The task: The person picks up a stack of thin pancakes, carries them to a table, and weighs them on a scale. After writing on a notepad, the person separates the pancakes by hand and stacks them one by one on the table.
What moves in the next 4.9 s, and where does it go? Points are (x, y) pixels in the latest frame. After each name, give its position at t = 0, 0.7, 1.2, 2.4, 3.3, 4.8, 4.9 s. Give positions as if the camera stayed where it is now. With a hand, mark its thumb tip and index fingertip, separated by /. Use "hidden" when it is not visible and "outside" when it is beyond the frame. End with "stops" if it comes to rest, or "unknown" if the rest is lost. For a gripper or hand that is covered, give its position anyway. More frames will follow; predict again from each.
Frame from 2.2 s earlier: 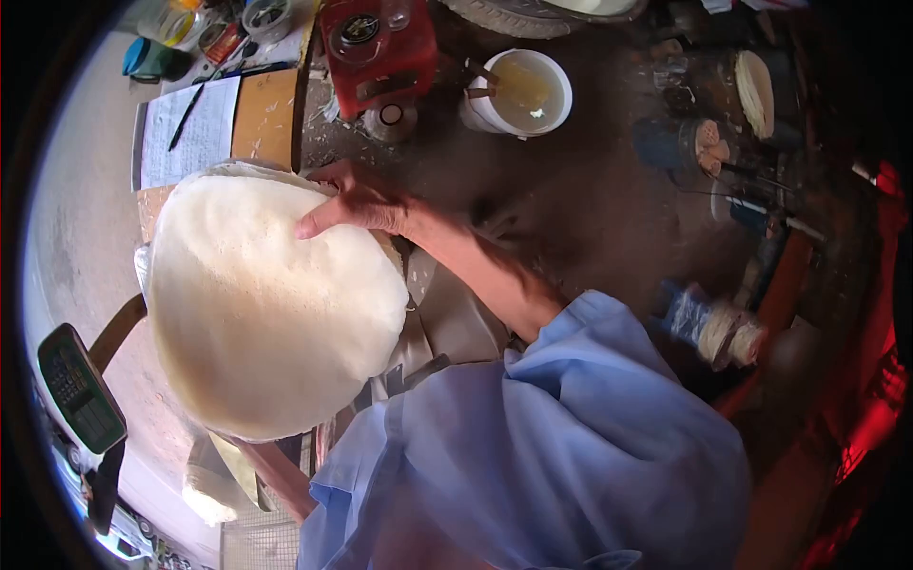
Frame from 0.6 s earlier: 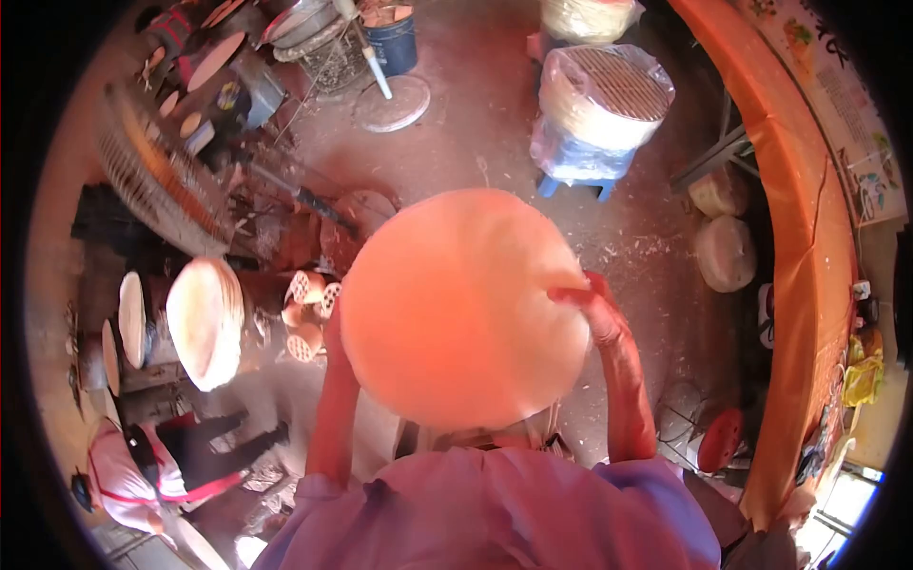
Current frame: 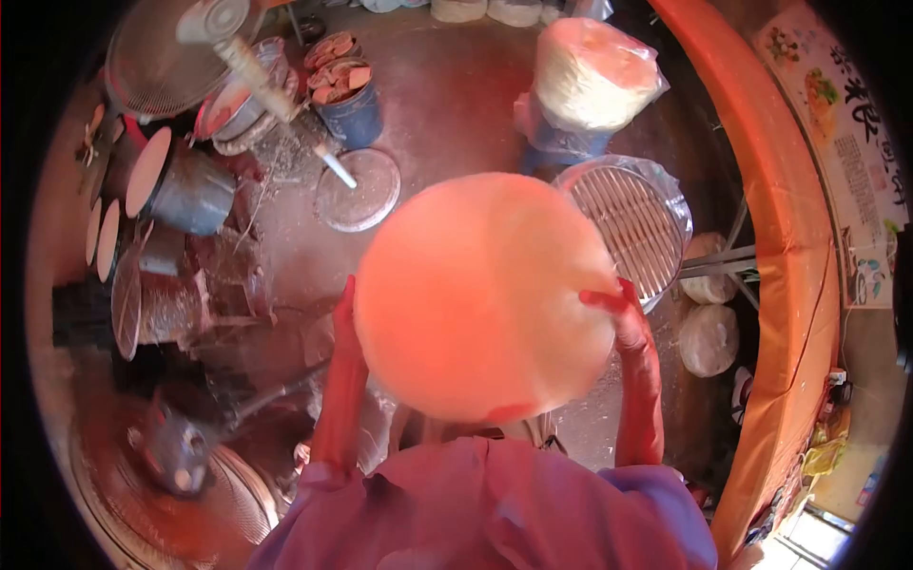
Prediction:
stack of thin pancakes: (484, 298) outside outside outside outside hidden hidden
left hand: (348, 282)/(384, 269) outside outside outside outside outside outside
right hand: (588, 297)/(576, 274) outside outside outside outside outside outside

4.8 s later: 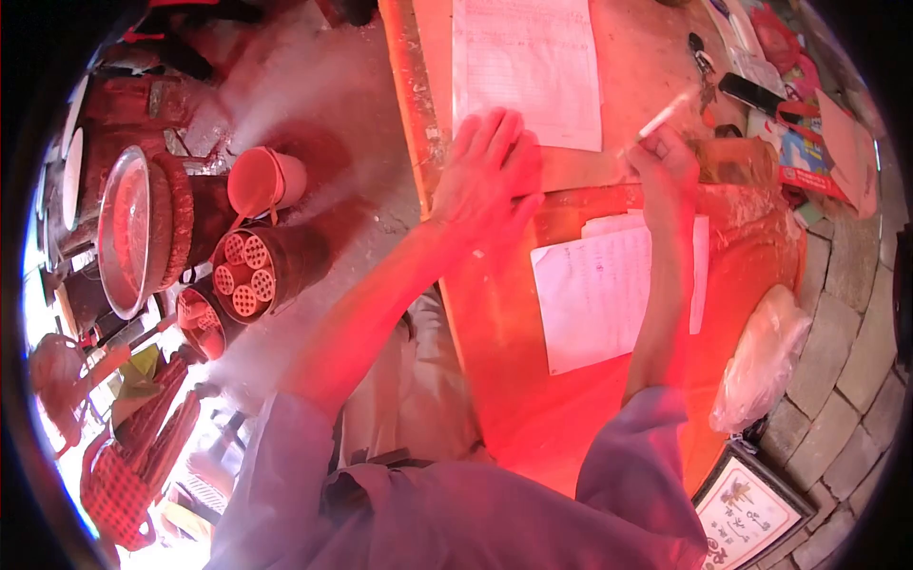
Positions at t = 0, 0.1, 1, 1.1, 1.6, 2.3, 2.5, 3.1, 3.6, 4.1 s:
white pen: (659, 120) (668, 106) (592, 59) (592, 60) (591, 60) (598, 63) (593, 60) (593, 62) (644, 71) hidden
right hand: (629, 144)/(632, 133) (631, 109)/(634, 99) (547, 44)/(552, 43) (547, 45)/(551, 44) (545, 47)/(550, 46) (552, 47)/(557, 45) (549, 49)/(554, 45) (547, 50)/(551, 46) (600, 49)/(598, 54) (528, 387)/(554, 368)

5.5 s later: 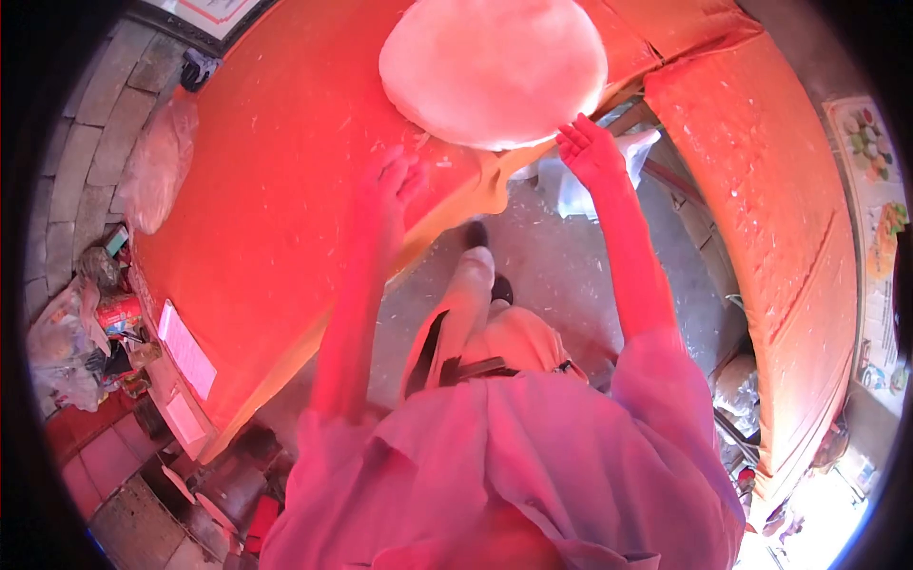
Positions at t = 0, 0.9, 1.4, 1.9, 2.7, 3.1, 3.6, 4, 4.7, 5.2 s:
thin round pancake: hidden (487, 67) (557, 56) (722, 75) (697, 69) (685, 67) stops
thin round pancake: hidden hidden hidden (496, 46) (662, 64) (747, 76) (740, 82) stops
thin round pancake: hidden hidden hidden hidden hidden (539, 11) (507, 25) (616, 16) (765, 69) (765, 69)
thin round pancake: hidden hidden hidden hidden hidden hidden hidden hidden (538, 17) (642, 35)
left hand: (396, 163)/(401, 152) (429, 65)/(433, 64) (426, 62)/(427, 58) (461, 32)/(454, 35) (460, 19)/(445, 35) (484, 29)/(459, 26) (436, 57)/(428, 52) (444, 56)/(440, 56) (499, 39)/(478, 35) (430, 73)/(421, 79)
right hand: (582, 114)/(573, 120) (478, 79)/(488, 65) (597, 15)/(591, 12) (716, 67)/(733, 67) (739, 54)/(734, 50) (694, 59)/(712, 65) (490, 57)/(493, 57) (680, 4)/(666, 0) (541, 25)/(537, 17) (729, 24)/(719, 16)

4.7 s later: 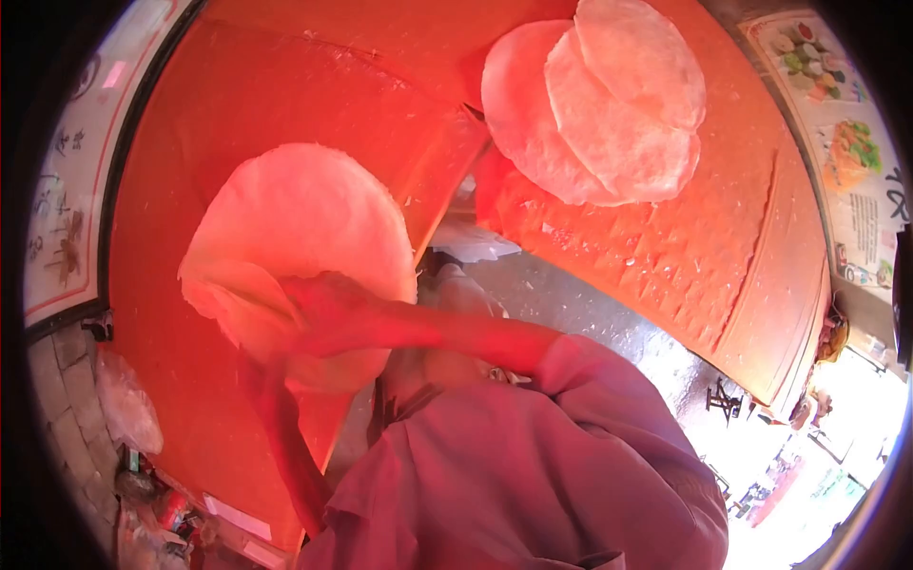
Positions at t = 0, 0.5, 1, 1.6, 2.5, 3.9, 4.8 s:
thin round pancake: (292, 256) (451, 109) (626, 17) (626, 17) (626, 17) hidden hidden
thin round pancake: hidden hidden hidden (306, 262) (528, 73) stops
thin round pancake: hidden hidden hidden hidden (298, 274) (379, 183) (597, 187)
left hand: (276, 350)/(260, 329) (259, 376)/(257, 358) (245, 375)/(250, 342) (257, 367)/(246, 348) (257, 358)/(254, 336) (257, 368)/(251, 347) (266, 356)/(261, 343)
right hand: (292, 336)/(288, 283) (581, 29)/(562, 15) (533, 130)/(512, 111) (273, 300)/(277, 291) (298, 344)/(286, 321) (468, 193)/(448, 178) (306, 359)/(297, 329)

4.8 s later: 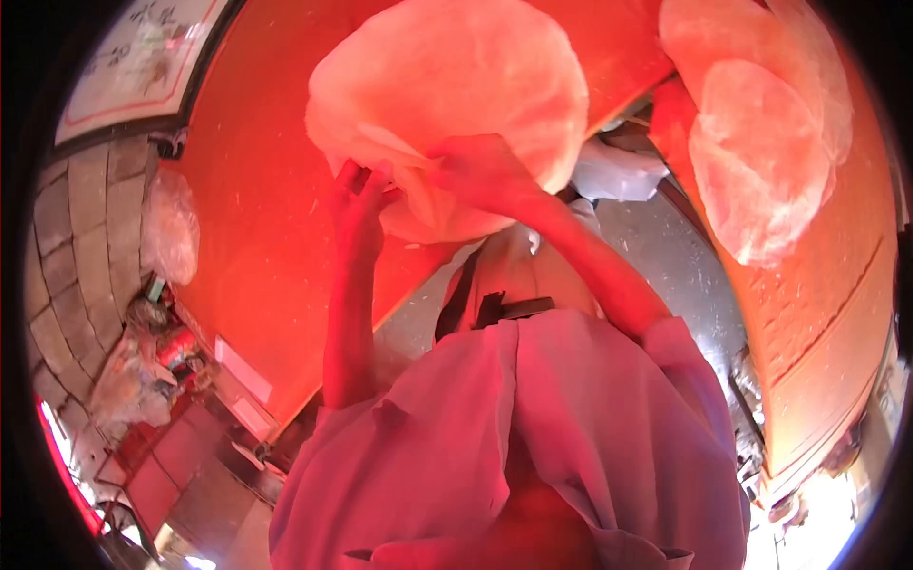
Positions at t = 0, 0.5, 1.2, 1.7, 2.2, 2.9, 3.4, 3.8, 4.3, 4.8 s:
thin round pancake: (442, 111) (473, 60) (816, 149) stops
thin round pancake: hidden hidden hidden (455, 88) (428, 110) (788, 51) hidden hidden hidden hidden
thin round pancake: hidden hidden hidden hidden hidden hidden (636, 52) (790, 49) (836, 90) (845, 107)
left hand: (383, 166)/(380, 153) (352, 185)/(357, 173) (393, 141)/(394, 127) (421, 161)/(409, 147) (395, 147)/(389, 140) (369, 184)/(367, 168) (563, 119)/(552, 104) (679, 124)/(679, 85) (662, 113)/(655, 87) (669, 80)/(656, 50)
right hand: (435, 182)/(433, 151) (516, 68)/(519, 71) (714, 136)/(709, 116) (470, 112)/(489, 83) (408, 121)/(406, 133) unknown

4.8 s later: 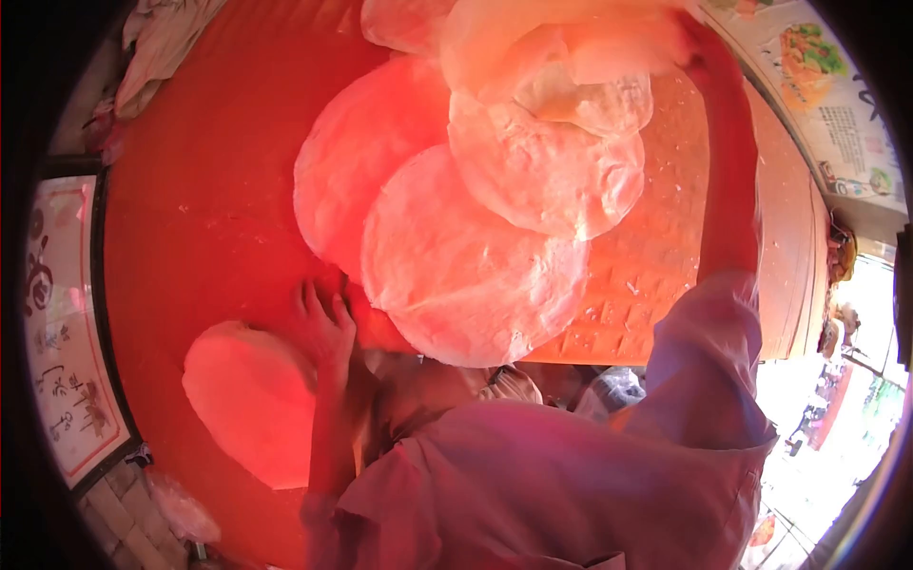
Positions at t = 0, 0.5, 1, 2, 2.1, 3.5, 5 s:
thin round pancake: (556, 40) (611, 112) (614, 147) (464, 234) (464, 234) (464, 234) hidden
thin round pancake: hidden hidden hidden hidden hidden (250, 426) (335, 228)
left hand: (335, 296)/(309, 281) (337, 294)/(311, 281) (336, 297)/(311, 284) (275, 500)/(276, 489) (270, 505)/(269, 491) (267, 482)/(261, 467) (257, 481)/(252, 467)
right hand: (680, 27)/(668, 17) (675, 173)/(679, 169) (558, 200)/(584, 171) (291, 464)/(284, 447) (291, 484)/(279, 467) (268, 467)/(270, 457) (259, 471)/(267, 470)

